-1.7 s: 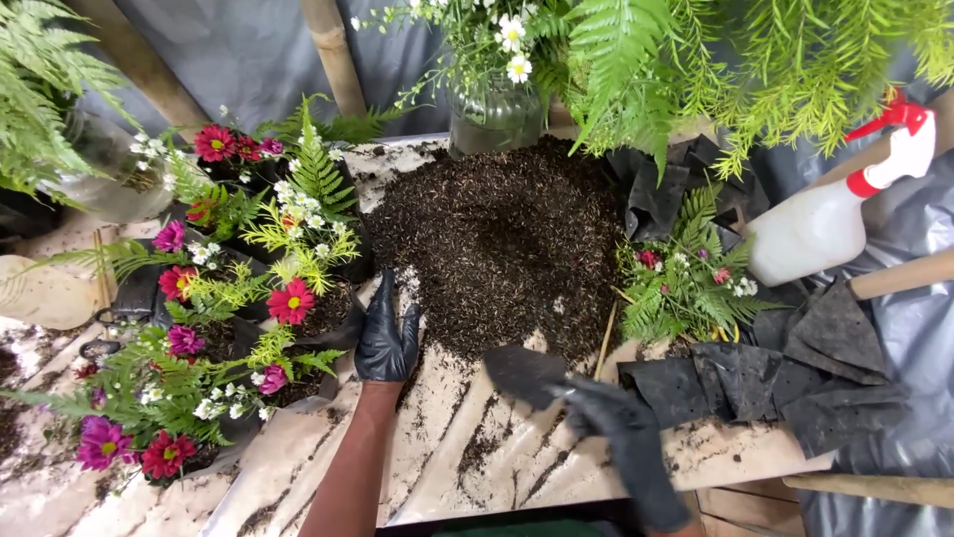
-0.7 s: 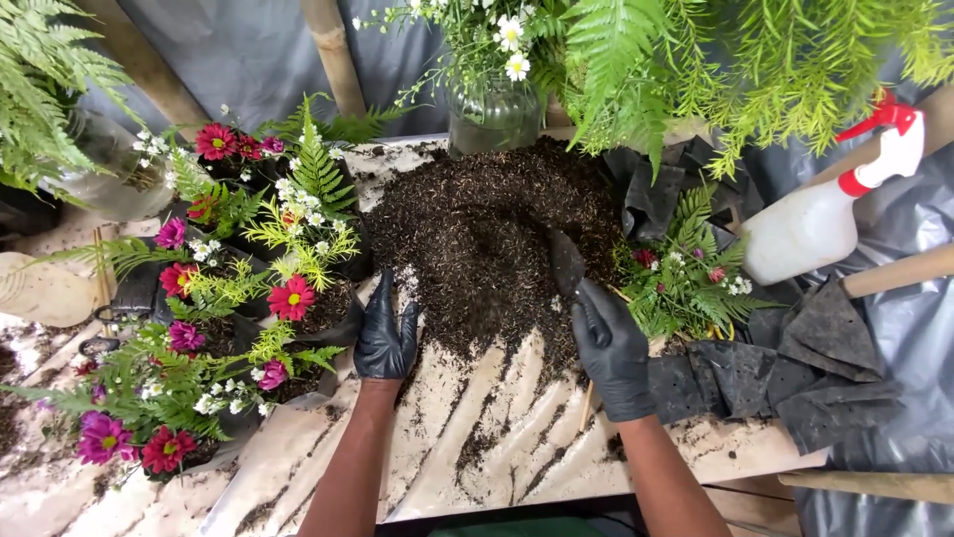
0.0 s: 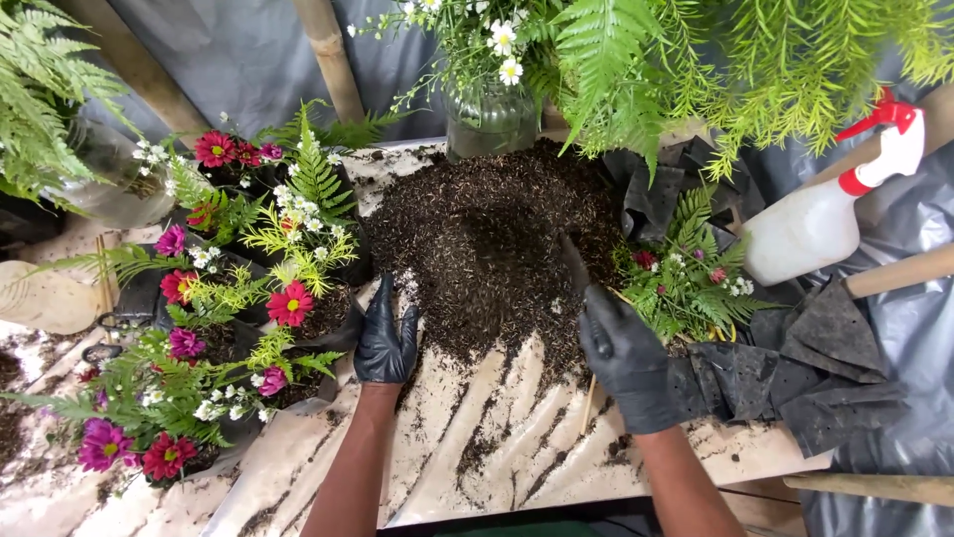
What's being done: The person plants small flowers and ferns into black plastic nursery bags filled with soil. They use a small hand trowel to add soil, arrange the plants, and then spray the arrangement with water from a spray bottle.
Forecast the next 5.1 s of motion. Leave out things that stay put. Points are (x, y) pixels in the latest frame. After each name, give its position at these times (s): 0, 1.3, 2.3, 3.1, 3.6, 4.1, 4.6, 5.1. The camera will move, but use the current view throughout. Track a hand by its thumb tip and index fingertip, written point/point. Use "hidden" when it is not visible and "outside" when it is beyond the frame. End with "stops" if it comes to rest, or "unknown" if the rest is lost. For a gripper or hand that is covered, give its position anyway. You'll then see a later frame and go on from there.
small black hand trowel: (580, 277) (584, 319) (561, 303) (521, 311) (531, 277) (505, 314) (574, 300) (546, 265)
left hand: (416, 302)/(392, 269) (421, 305)/(393, 268) (420, 303)/(393, 269) (464, 259)/(442, 235) (432, 251)/(427, 232) (440, 279)/(436, 260) (445, 257)/(432, 238) (474, 237)/(460, 213)
right hand: (581, 322)/(584, 284) (585, 384)/(597, 348) (563, 346)/(571, 316) (535, 319)/(536, 299) (551, 339)/(552, 312) (532, 357)/(522, 329) (585, 333)/(592, 308) (555, 298)/(558, 269)

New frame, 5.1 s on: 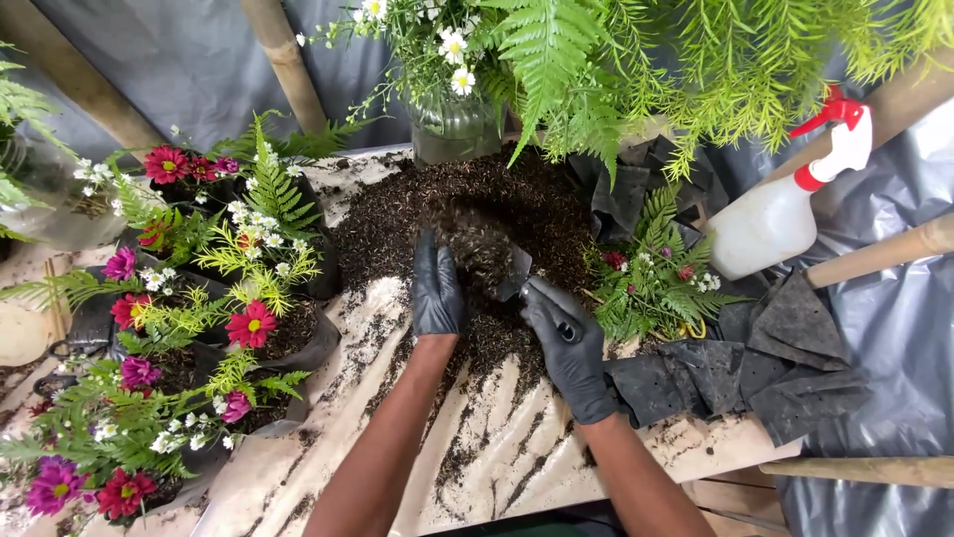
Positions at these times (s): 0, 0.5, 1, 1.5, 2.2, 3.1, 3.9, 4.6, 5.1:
small black hand trowel: (516, 279) (491, 387) (487, 337) (510, 428) stops
left hand: (445, 251)/(430, 226) (403, 294)/(401, 277) (376, 272)/(407, 254) (435, 289)/(433, 262) (493, 294)/(490, 270) (451, 282)/(431, 255) (380, 273)/(436, 239) (434, 264)/(460, 249) (404, 261)/(427, 231)
right hand: (528, 310)/(530, 280) (531, 415)/(522, 388) (519, 384)/(515, 352) (469, 406)/(477, 379) (462, 406)/(479, 416) (462, 403)/(462, 395) (460, 398)/(459, 387) (451, 396)/(457, 378) (442, 426)/(444, 408)

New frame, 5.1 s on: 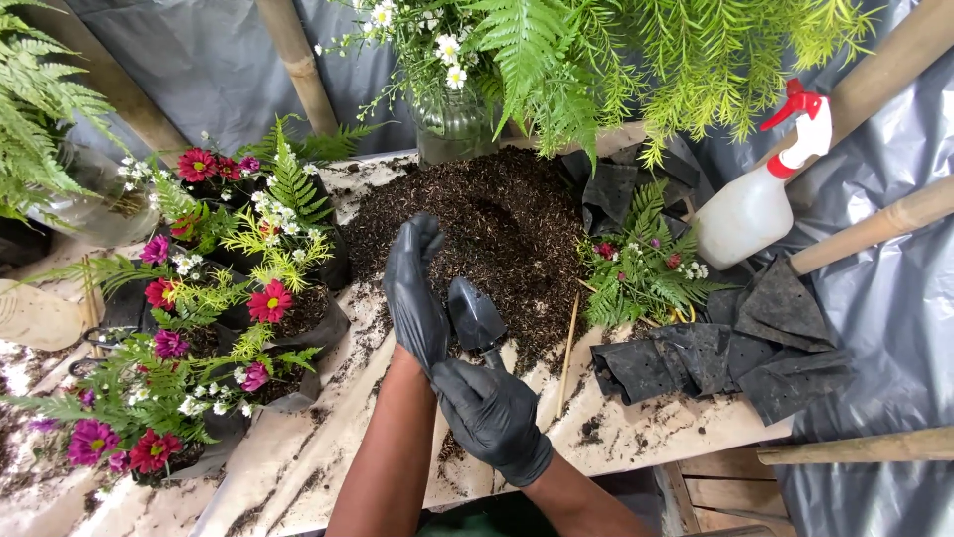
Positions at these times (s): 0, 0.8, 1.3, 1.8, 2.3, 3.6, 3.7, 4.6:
left hand: (406, 235)/(427, 213) (476, 244)/(435, 212) (565, 461)/(606, 392) unknown
right hand: (441, 385)/(442, 366) (451, 378)/(451, 366) (484, 370)/(469, 380) (506, 472)/(498, 467) (459, 436)/(457, 436) (488, 375)/(480, 379) (491, 375)/(484, 379) (439, 375)/(421, 360)

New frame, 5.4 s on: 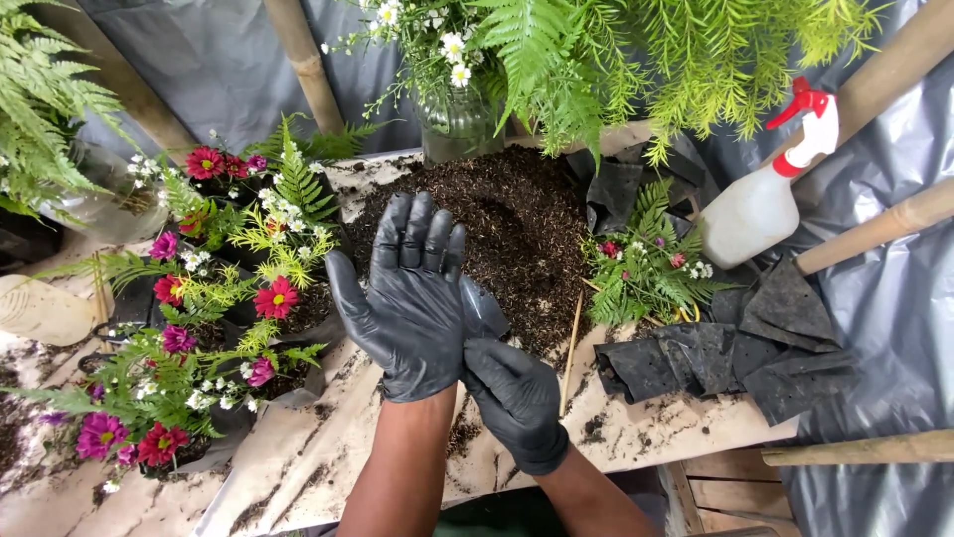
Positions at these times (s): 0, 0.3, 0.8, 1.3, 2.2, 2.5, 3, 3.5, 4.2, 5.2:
left hand: (332, 259)/(403, 203) (317, 257)/(391, 198) (308, 278)/(375, 202) (384, 236)/(407, 208) (435, 215)/(436, 200) (432, 221)/(447, 205) (677, 491)/(704, 459) (527, 475)/(529, 477) (292, 322)/(396, 232) (460, 231)/(413, 196)
right hand: (465, 373)/(470, 349) (468, 369)/(471, 359) (435, 390)/(441, 362) (444, 371)/(445, 351) (444, 383)/(438, 363) (440, 413)/(422, 392) (476, 407)/(461, 404) (496, 429)/(489, 431) (446, 426)/(445, 419) (459, 375)/(458, 358)

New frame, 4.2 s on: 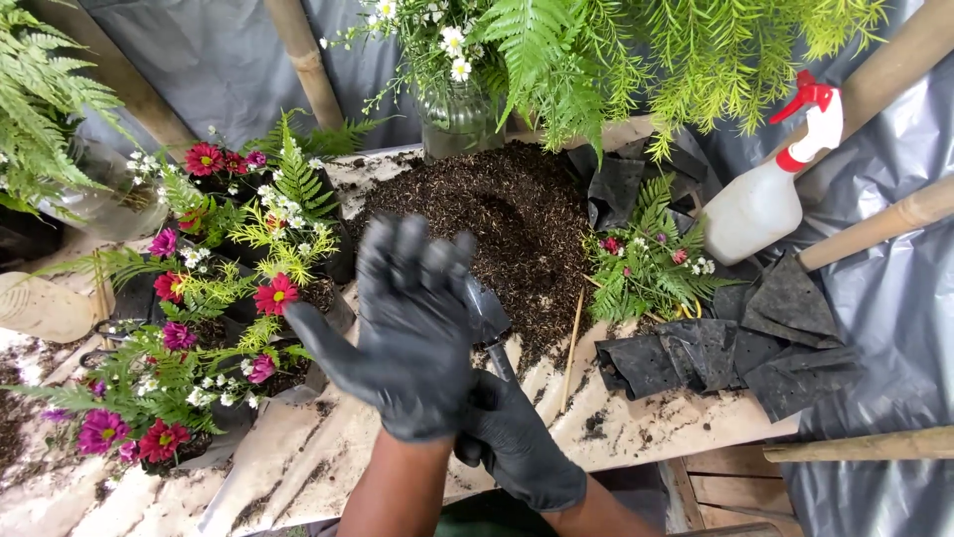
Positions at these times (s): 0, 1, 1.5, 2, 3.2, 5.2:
left hand: (288, 315)/(392, 225) (458, 225)/(410, 191) (482, 257)/(436, 241) (485, 261)/(473, 279) (353, 225)/(411, 195) (455, 290)/(432, 244)
right hand: (445, 421)/(444, 413) (458, 369)/(456, 353) (445, 367)/(450, 347) (432, 381)/(425, 365) (450, 388)/(448, 385) (449, 355)/(454, 344)

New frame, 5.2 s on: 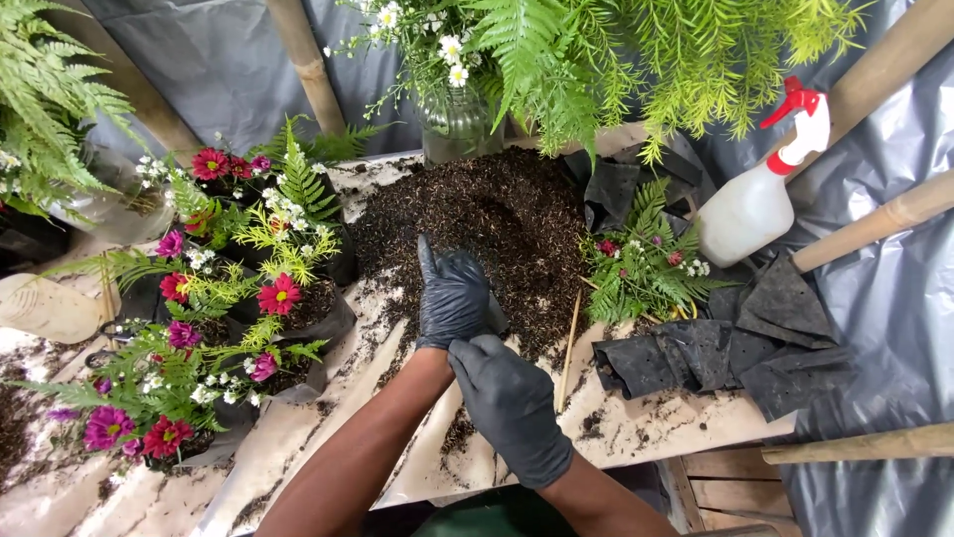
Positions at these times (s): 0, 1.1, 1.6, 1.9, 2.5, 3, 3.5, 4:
left hand: (457, 294)/(435, 249) (466, 261)/(445, 247) (383, 212)/(444, 185) (348, 214)/(430, 174) (359, 215)/(431, 184) (363, 211)/(431, 184) (360, 238)/(469, 197) (476, 262)/(540, 218)
right hand: (451, 357)/(456, 346) (427, 352)/(425, 339) (455, 374)/(461, 351) (454, 360)/(454, 352) (435, 375)/(444, 358) (455, 368)/(447, 355) (506, 371)/(451, 282) (421, 450)/(383, 406)

